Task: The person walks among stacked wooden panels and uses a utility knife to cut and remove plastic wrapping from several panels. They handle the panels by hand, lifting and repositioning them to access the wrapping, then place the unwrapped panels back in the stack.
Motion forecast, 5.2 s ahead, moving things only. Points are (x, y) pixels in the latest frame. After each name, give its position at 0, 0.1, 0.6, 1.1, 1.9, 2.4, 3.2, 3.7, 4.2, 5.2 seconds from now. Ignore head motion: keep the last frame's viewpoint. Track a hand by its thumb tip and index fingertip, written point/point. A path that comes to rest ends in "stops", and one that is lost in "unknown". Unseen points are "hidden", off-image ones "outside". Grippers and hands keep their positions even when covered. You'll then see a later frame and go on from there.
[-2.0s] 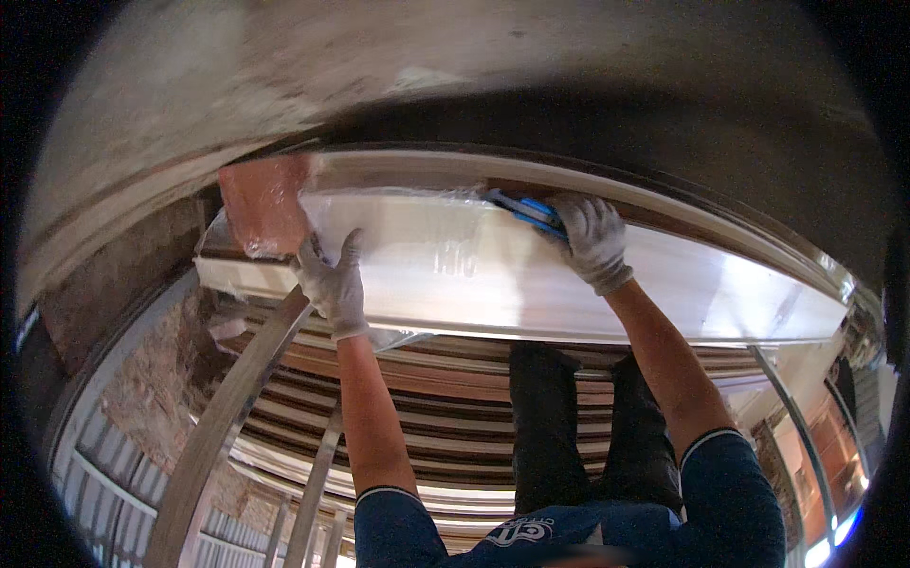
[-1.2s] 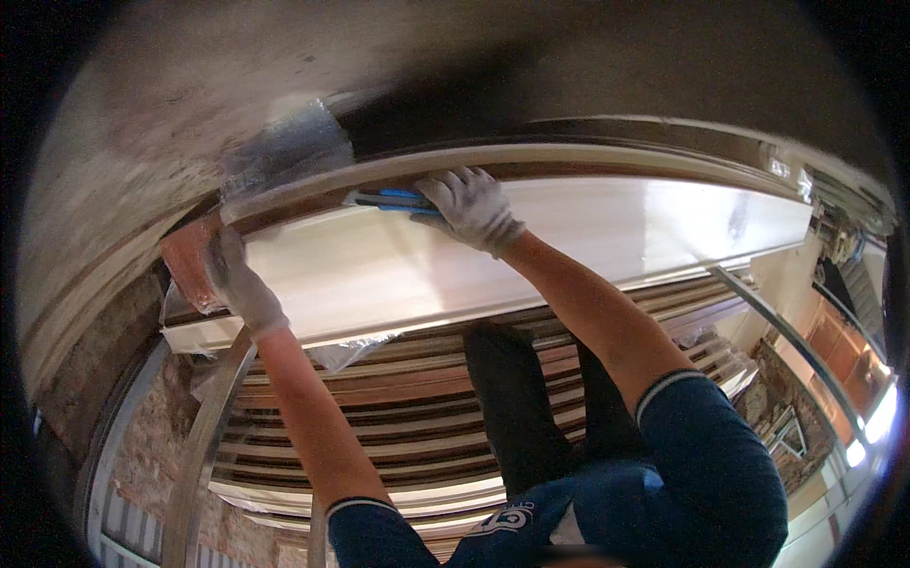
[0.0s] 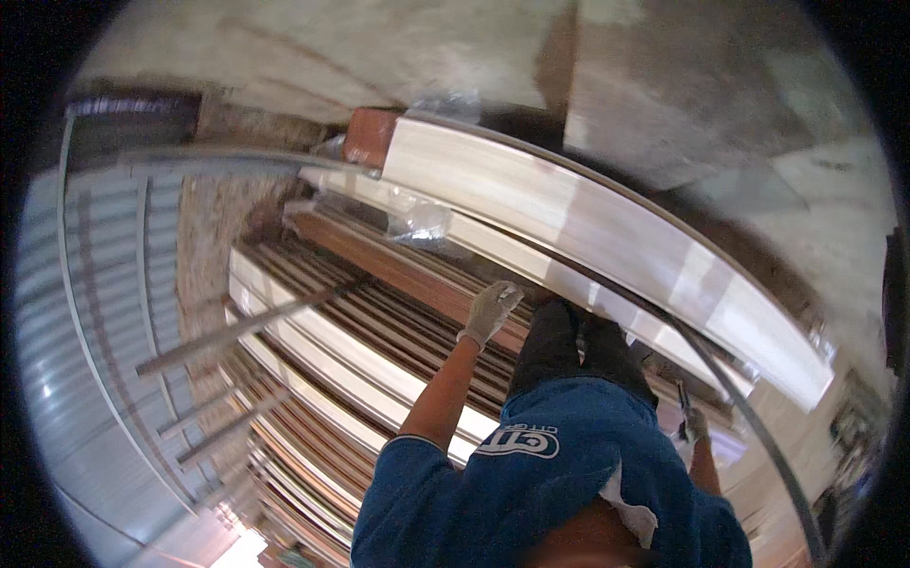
blue utility knife: (685, 405) (691, 386) (704, 310) (689, 365) (726, 414) (715, 437) (804, 417) (824, 409) (809, 435) (813, 424)
left hand: (518, 293)/(512, 288) (513, 288)/(509, 285) (483, 266)/(485, 267) (517, 269)/(518, 265) (795, 505)/(791, 489) (782, 513)/(786, 494) (812, 468)/(827, 440) (770, 356)/(751, 350) (753, 349)/(735, 344) (790, 379)/(784, 378)
right hand: (686, 404)/(682, 412) (688, 393)/(690, 400) (706, 321)/(713, 329) (689, 369)/(693, 377) (721, 420)/(713, 425) (714, 440)/(706, 446) (802, 425)/(798, 418) (826, 414)/(817, 416) (810, 438)/(804, 439) (811, 422)/(808, 425)

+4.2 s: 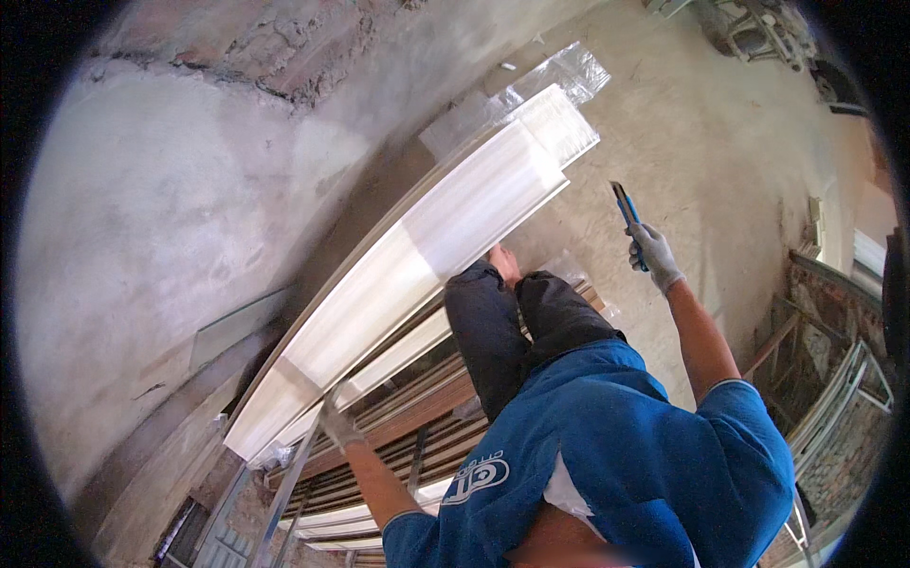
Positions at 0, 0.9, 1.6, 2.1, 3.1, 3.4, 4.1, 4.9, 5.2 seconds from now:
blue utility knife: (628, 219) (648, 162) (626, 174) (620, 180) (630, 190) (611, 176) (594, 161) (595, 165) (603, 169)
left hand: (325, 395)/(325, 402) (473, 256)/(473, 260) (552, 146)/(545, 136) (597, 144)/(593, 127) (583, 145)/(584, 142) (586, 146)/(590, 145) (582, 141)/(587, 135) stops
right hand: (632, 221)/(628, 234) (637, 171)/(639, 176) (612, 170)/(608, 175) (613, 169)/(603, 172) (629, 176)/(619, 175) (612, 171)/(607, 177) (596, 169)/(593, 170) (597, 170)/(594, 172) (606, 173)/(603, 176)

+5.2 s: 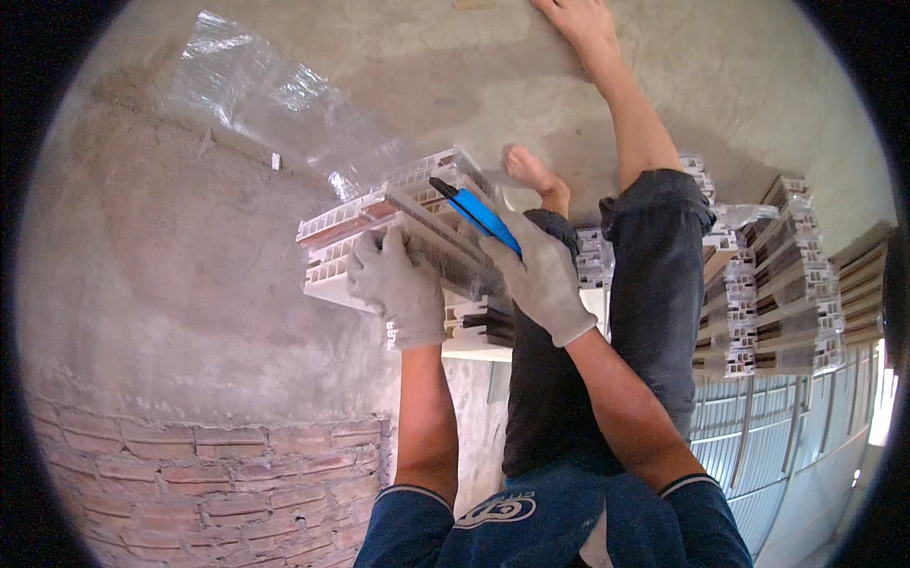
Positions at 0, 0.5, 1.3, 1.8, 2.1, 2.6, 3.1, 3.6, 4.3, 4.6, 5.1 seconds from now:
blue utility knife: (479, 216) (495, 210) (543, 173) (594, 143) (564, 130) (485, 145) (497, 142) (545, 129) (387, 229) (339, 365) (263, 390)
left hand: (411, 241)/(397, 228) (431, 249)/(412, 235) (443, 256)/(416, 241) (426, 263)/(405, 247) (371, 263)/(342, 249) (373, 259)/(367, 245) (388, 249)/(377, 238) (388, 232)/(374, 228) (380, 315)/(367, 299) (540, 337)/(537, 323) (626, 366)/(634, 353)
right hand: (490, 242)/(496, 217) (508, 239)/(514, 222) (536, 210)/(537, 196) (573, 192)/(579, 155) (554, 180)/(564, 147) (484, 193)/(500, 170) (508, 185)/(516, 182) (562, 161)/(568, 161) (425, 254)/(448, 230) (389, 375)/(390, 368) (322, 405)/(333, 393)

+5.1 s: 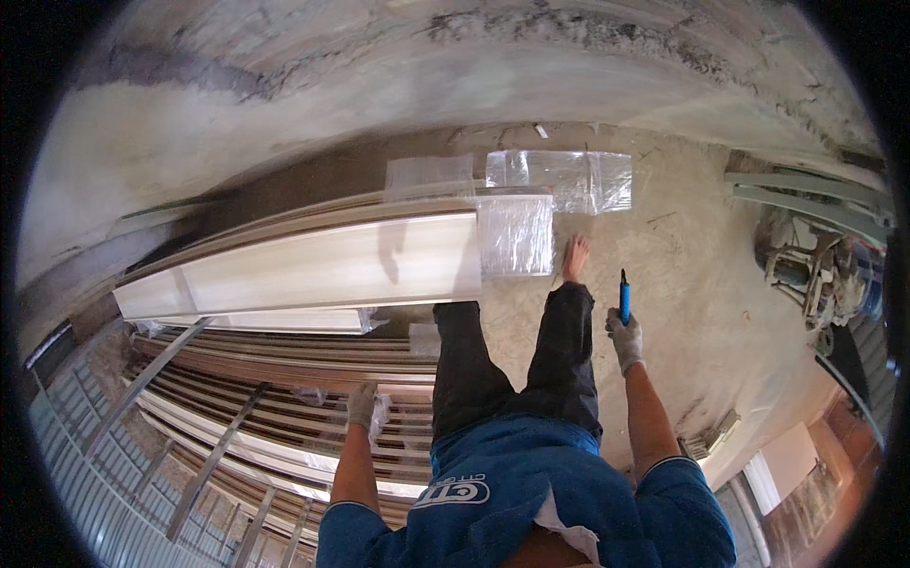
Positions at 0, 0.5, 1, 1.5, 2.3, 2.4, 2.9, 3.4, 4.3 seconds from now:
blue utility knife: (624, 300) (691, 272) (674, 240) (685, 217) (561, 317) (529, 323) (456, 438) (464, 447) (471, 458)
left hand: (374, 383)/(373, 383) (479, 414)/(482, 416) (508, 397)/(508, 398) (512, 392)/(514, 386) (525, 455)/(529, 446) (523, 452)/(527, 443) (490, 480)/(495, 471) (465, 486)/(470, 479) (454, 487)/(458, 481)
right hand: (611, 310)/(611, 316) (683, 281)/(684, 287) (671, 252)/(676, 256) (680, 229)/(687, 230) (579, 328)/(583, 320) (546, 333)/(552, 324) (471, 447)/(479, 437) (481, 456)/(486, 447) (477, 466)/(488, 456)

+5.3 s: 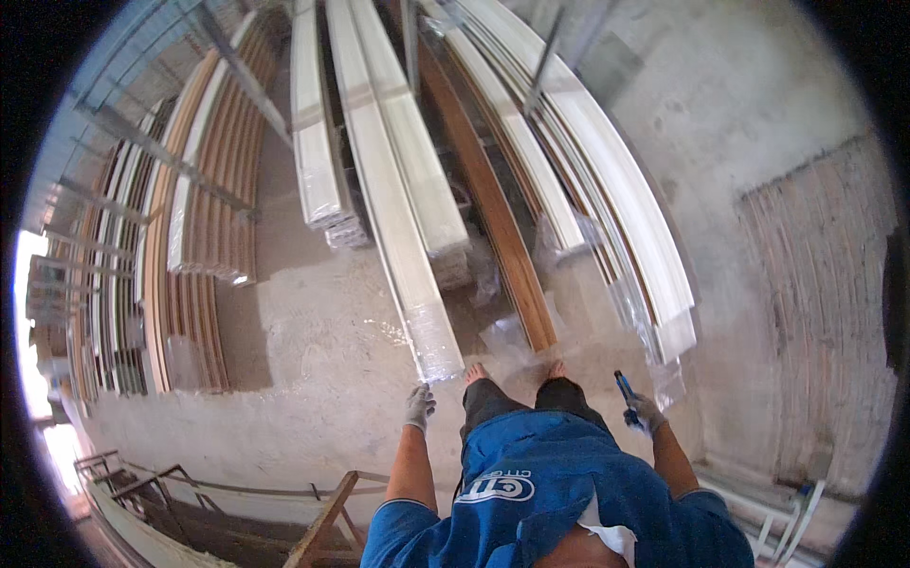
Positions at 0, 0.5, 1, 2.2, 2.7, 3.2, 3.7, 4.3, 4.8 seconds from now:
blue utility knife: (627, 393) (629, 368) (634, 332) (505, 295) (409, 301) (420, 296) stops
pair of long panels, white and wood-grain: (604, 142) (604, 142) (604, 142) (604, 142) (604, 142) (604, 142) (604, 142) (599, 179) (609, 176)
left hand: (426, 383)/(428, 387) (428, 391)/(431, 394) (431, 388)/(434, 389) (508, 301)/(501, 299) (408, 305)/(392, 313) (501, 328)/(494, 327) (632, 309)/(625, 310) (622, 259)/(613, 274) (624, 233)/(621, 249)
right hand: (627, 400)/(627, 400) (633, 373)/(633, 376) (635, 339)/(628, 341) (630, 354)/(624, 348) (644, 385)/(644, 382) (679, 348)/(673, 351) (681, 318)/(678, 323) (689, 309)/(685, 315) (696, 309)/(691, 314)

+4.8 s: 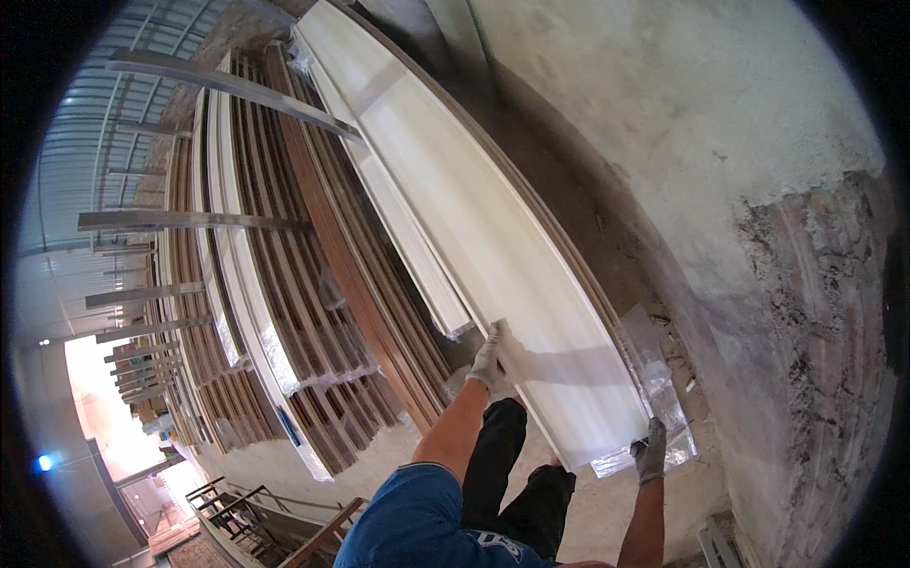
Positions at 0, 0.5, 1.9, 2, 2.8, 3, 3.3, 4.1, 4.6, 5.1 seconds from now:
pair of long panels, white and wood-grain: (469, 220) (491, 241) (518, 280) (519, 277) (522, 346) (588, 519) outside hidden hidden hidden
left hand: (492, 323)/(514, 331) (525, 355)/(538, 362) (473, 291)/(494, 293) (462, 275)/(487, 279) (498, 390)/(526, 373) (576, 466)/(566, 421) (604, 564)/(663, 514) unknown
right hand: (653, 418)/(651, 418) (662, 432)/(656, 432) (629, 399)/(641, 396) (625, 394)/(638, 391) outside outside outside outside outside unknown

